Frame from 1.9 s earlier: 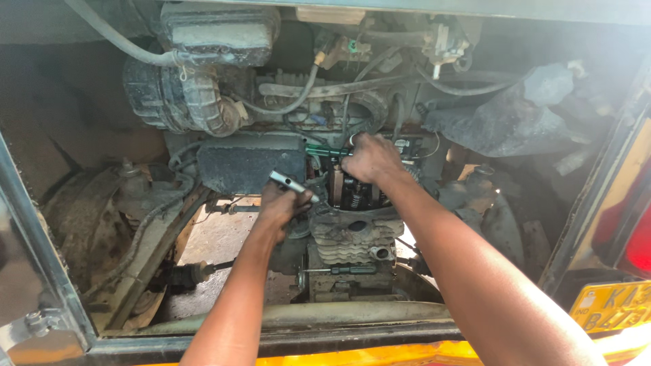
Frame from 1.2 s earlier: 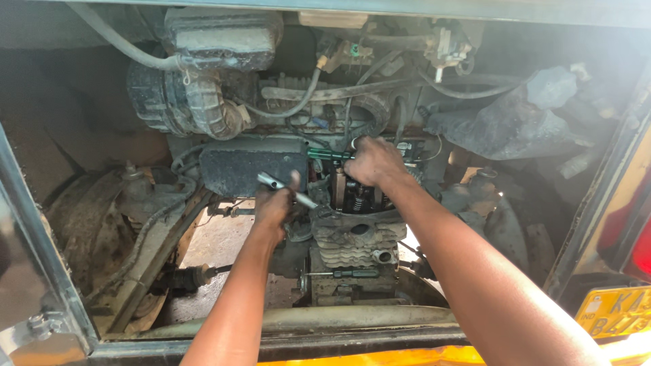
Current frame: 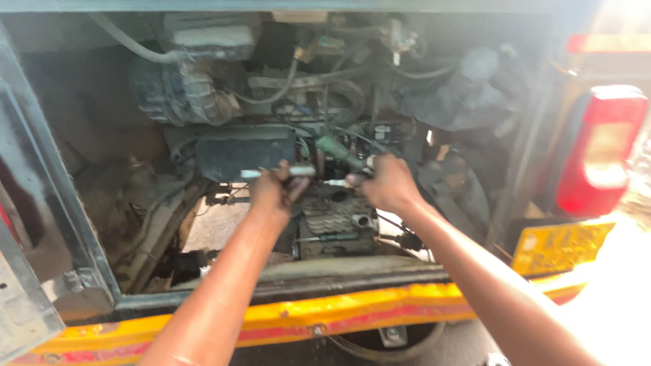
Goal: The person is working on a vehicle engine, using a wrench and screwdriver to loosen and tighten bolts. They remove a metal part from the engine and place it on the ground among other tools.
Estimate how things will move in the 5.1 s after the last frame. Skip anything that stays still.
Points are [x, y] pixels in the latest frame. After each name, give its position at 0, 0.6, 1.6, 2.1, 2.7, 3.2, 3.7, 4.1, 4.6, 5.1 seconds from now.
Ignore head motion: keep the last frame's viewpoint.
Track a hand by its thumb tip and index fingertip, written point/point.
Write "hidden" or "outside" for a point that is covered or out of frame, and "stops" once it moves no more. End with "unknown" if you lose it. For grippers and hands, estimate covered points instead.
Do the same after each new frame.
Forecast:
silver tubular socket wrench: [277, 173] [431, 354] outside hidden hidden hidden hidden hidden hidden hidden
green-handled screwdriver: [346, 156] outside outside hidden hidden hidden hidden hidden hidden hidden
left hand: [288, 162]/[290, 163] outside/[447, 357] outside [341, 217]/[334, 225] [282, 223]/[281, 228] [285, 230]/[286, 227] [287, 229]/[290, 229] [287, 230]/[288, 226] [285, 230]/[285, 223] [284, 231]/[289, 231]
right hand: [349, 182]/[363, 179] outside [443, 363]/[433, 357] [409, 207]/[404, 209] [373, 218]/[373, 225] [376, 219]/[380, 225] [375, 215]/[377, 224] [377, 219]/[376, 225] [375, 218]/[371, 221] [376, 211]/[373, 219]

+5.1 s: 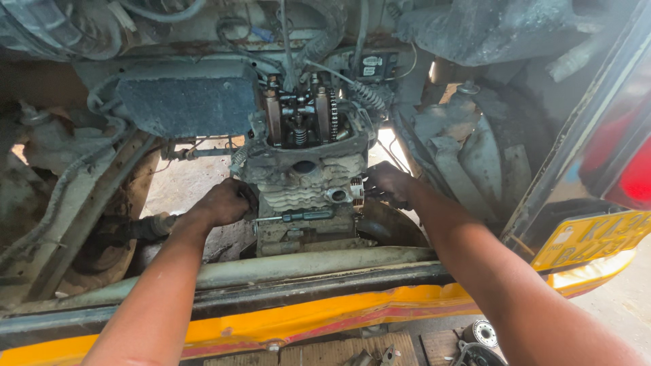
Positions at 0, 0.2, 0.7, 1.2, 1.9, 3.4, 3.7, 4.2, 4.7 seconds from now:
clutch hub with plates: [359, 192] [358, 192] [360, 192] [360, 192] [363, 193] [374, 199] [378, 199] [374, 199] [374, 210]
left hand: [243, 207]/[251, 205] [243, 208]/[251, 204] [243, 208]/[250, 201] [240, 210]/[245, 203] [235, 217]/[244, 215] [245, 218]/[245, 211] [243, 217]/[251, 217] stops
right hand: [366, 174]/[362, 184] [380, 161]/[367, 173] [362, 173]/[362, 184] [368, 176]/[367, 186] [369, 173]/[373, 184] [377, 179]/[380, 192] [384, 178]/[384, 189] [375, 166]/[376, 187] [369, 185]/[377, 195]

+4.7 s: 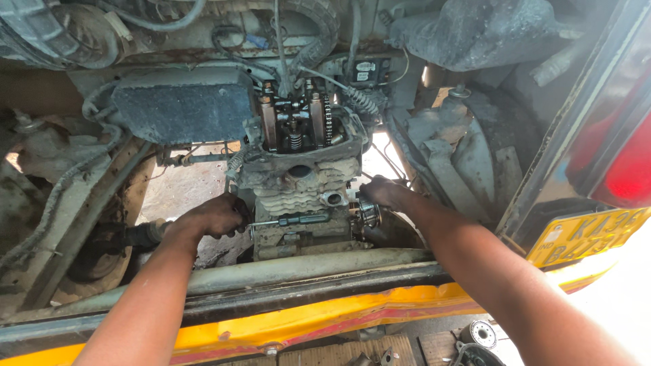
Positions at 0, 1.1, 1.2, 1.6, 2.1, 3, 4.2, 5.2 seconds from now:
clutch hub with plates: [368, 211] [384, 174] [385, 171] [416, 193] [422, 212] [535, 297] outside outside
left hand: [240, 224]/[244, 222] [233, 202]/[232, 198] [232, 196]/[224, 190] [290, 250]/[274, 236] [399, 253]/[388, 212] [564, 354]/[592, 337] [473, 363]/[471, 342] [319, 211]/[321, 206]
right hand: [363, 187]/[371, 197] [396, 158]/[389, 160] [407, 157]/[398, 156] [426, 175]/[406, 170] [448, 190]/[420, 192] [556, 236]/[524, 249] [519, 330]/[528, 336] [397, 176]/[391, 180]

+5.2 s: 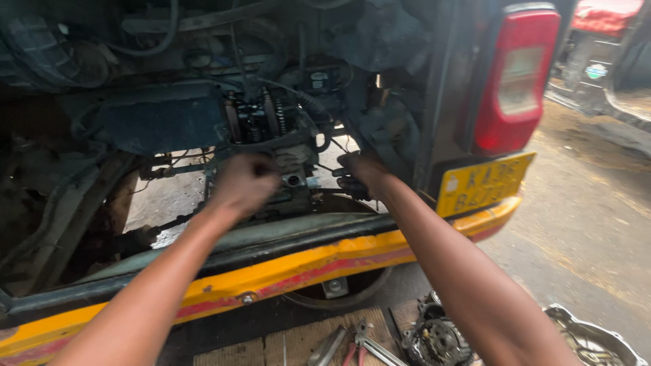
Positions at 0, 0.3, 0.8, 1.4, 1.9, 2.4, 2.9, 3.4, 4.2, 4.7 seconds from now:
slotted metal clutch basket: [313, 181] [313, 181] [311, 185] [331, 170] [348, 162] [388, 288] [431, 318] [423, 308] [441, 291] outside
left hand: [271, 177]/[275, 176] [186, 183]/[192, 190] [210, 181]/[203, 198] [221, 189]/[209, 200] [209, 172]/[202, 185] [333, 223]/[318, 230] [405, 303]/[385, 300] [407, 302]/[408, 308] [405, 281]/[396, 286] [404, 283]/[393, 285]
right hand: [340, 158]/[337, 163] [321, 149]/[327, 158] [299, 149]/[295, 166] [327, 145]/[324, 155] [331, 133]/[330, 148] [364, 304]/[370, 254] [413, 325]/[430, 291] [401, 321]/[412, 266] [469, 291]/[464, 296] [520, 354]/[530, 356]

